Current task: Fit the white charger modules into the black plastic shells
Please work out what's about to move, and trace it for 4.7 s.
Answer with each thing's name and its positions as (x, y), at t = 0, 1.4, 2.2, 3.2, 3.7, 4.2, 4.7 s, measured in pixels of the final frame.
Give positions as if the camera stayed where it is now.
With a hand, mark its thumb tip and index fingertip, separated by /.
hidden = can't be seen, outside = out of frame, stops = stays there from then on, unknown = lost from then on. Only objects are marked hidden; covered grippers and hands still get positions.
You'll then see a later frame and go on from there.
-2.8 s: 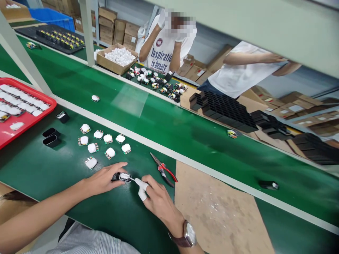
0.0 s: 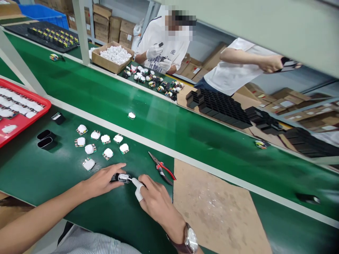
black shell with white module: (122, 178) (145, 186) (127, 182) (130, 182) (144, 184) (138, 180) (138, 163)
metal tweezers: (132, 180) (143, 175) (133, 184) (141, 181) (158, 180) stops
white charger module: (131, 116) (131, 116) (131, 116) (131, 116) (131, 116) (186, 141) (133, 181)
left hand: (121, 183)/(126, 164) (125, 180)/(127, 165) (127, 186)/(131, 169) (125, 183)/(130, 169) (124, 183)/(131, 173) (125, 186)/(131, 184) (111, 152)/(111, 150)
right hand: (145, 188)/(141, 195) (149, 182)/(142, 180) (144, 194)/(139, 202) (152, 189)/(146, 190) (169, 162)/(171, 154) (182, 140)/(184, 136) (147, 187)/(142, 179)

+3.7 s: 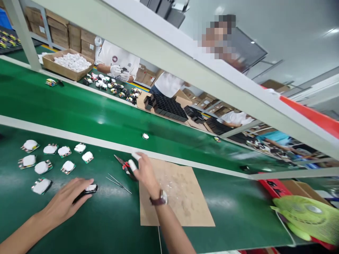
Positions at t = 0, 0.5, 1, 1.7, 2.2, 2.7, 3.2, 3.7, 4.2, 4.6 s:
black shell with white module: (90, 189) (83, 187) (70, 170) (86, 134) stops
white charger module: (146, 136) (143, 139) (98, 189) (97, 189) (97, 190) (98, 186) (101, 187) (103, 186) (94, 188) (92, 188)
black plastic shell: outside outside outside outside outside (76, 181) (86, 182) (83, 188) (85, 186) (85, 187)
left hand: (87, 194)/(93, 181) (87, 198)/(93, 193) (64, 165)/(67, 163) (57, 128)/(55, 119) outside (73, 185)/(71, 188) (86, 189)/(92, 170) (88, 192)/(90, 192) (86, 191)/(88, 170) (85, 192)/(90, 172)
right hand: (131, 161)/(132, 154) (140, 139)/(142, 136) (113, 191)/(107, 184) (100, 193)/(95, 184) (99, 194)/(94, 183) (104, 193)/(98, 180) (105, 191)/(101, 181) (108, 191)/(101, 182) (100, 193)/(94, 180) (98, 193)/(92, 177)

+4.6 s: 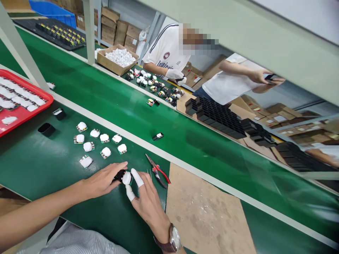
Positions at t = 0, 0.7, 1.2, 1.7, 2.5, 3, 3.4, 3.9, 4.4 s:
white charger module: (127, 178) (126, 177) (126, 177) (126, 179) (124, 179) (125, 180) (124, 178) (122, 174) (120, 175)
left hand: (119, 179)/(127, 163) (119, 180)/(128, 164) (119, 179)/(128, 164) (120, 180)/(129, 166) (119, 181)/(127, 166) (119, 181)/(128, 165) (120, 181)/(128, 165) (120, 180)/(125, 163) (118, 142)/(125, 130)
right hand: (132, 185)/(131, 169) (132, 185)/(127, 170) (131, 183)/(128, 166) (135, 186)/(127, 178) (130, 187)/(129, 170) (131, 188)/(129, 173) (130, 185)/(127, 170) (124, 185)/(120, 172) (121, 182)/(118, 172)

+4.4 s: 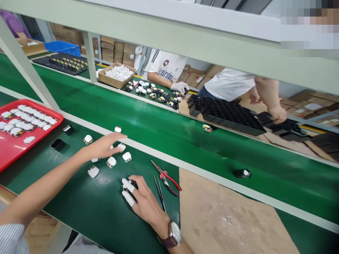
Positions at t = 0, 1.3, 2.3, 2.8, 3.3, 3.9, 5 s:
metal tweezers: (160, 193) (160, 193) (147, 194) (142, 189) (142, 195) stops
white charger module: (126, 184) hidden (132, 188) stops
left hand: (121, 151)/(127, 139) (127, 195)/(132, 190) (130, 195)/(132, 181) (130, 195)/(132, 181) (131, 196)/(135, 182) stops
right hand: (127, 191)/(123, 181) (136, 195)/(129, 186) (160, 210)/(152, 210) (153, 198)/(146, 197) (157, 211)/(149, 209) (152, 210)/(145, 210) (153, 214)/(147, 218)

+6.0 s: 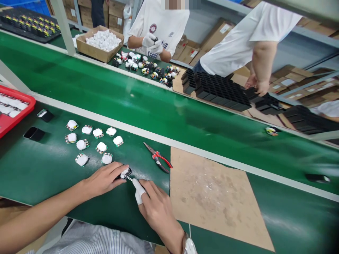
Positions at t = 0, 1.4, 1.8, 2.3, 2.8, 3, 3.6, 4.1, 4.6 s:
metal tweezers: (132, 181) (157, 175) (147, 163) (151, 164) stops
white charger module: (124, 173) (126, 175) (130, 175) (98, 99) (105, 103) stops
black plastic shell: (122, 176) (119, 178) (125, 177) (98, 102) (106, 106) stops
black plastic shell: (34, 134) (34, 134) (34, 134) (34, 134) (34, 134) (34, 137) (107, 160) (114, 166) (112, 166)
white charger module: (106, 159) (106, 159) (106, 159) (106, 159) (105, 159) (112, 163) (124, 164) (132, 172) (129, 172)
left hand: (124, 180)/(129, 167) (121, 179)/(127, 173) (124, 181)/(128, 180) (102, 105)/(104, 94) (42, 128)/(37, 120) (35, 144)/(30, 138) (108, 168)/(103, 170) (117, 172)/(122, 154) (116, 171)/(121, 167)
right hand: (145, 193)/(139, 197) (131, 181)/(127, 170) (156, 176)/(146, 168) (149, 178)/(144, 169) (107, 166)/(106, 165) (118, 168)/(109, 167) (130, 170)/(123, 164) (137, 177)/(134, 167) (136, 179)/(133, 167)

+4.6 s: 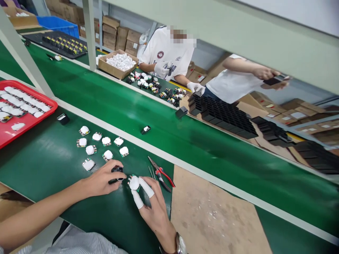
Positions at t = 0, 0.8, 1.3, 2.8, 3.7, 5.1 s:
metal tweezers: (151, 172) (151, 172) (151, 172) (137, 187) (140, 184) hidden
black plastic shell: (116, 175) (120, 179) (120, 179) (119, 183) (125, 186) (114, 115)
white charger module: (134, 183) (125, 181) (125, 180) (127, 183) (129, 183) (114, 113)
left hand: (120, 181)/(126, 177) (118, 182)/(128, 168) (119, 185)/(129, 166) (122, 188)/(127, 179) (123, 188)/(129, 184) (111, 117)/(111, 108)
right hand: (139, 191)/(138, 179) (131, 189)/(127, 174) (130, 189)/(128, 174) (147, 198)/(140, 196) (150, 194)/(145, 197) (144, 177)/(143, 168)

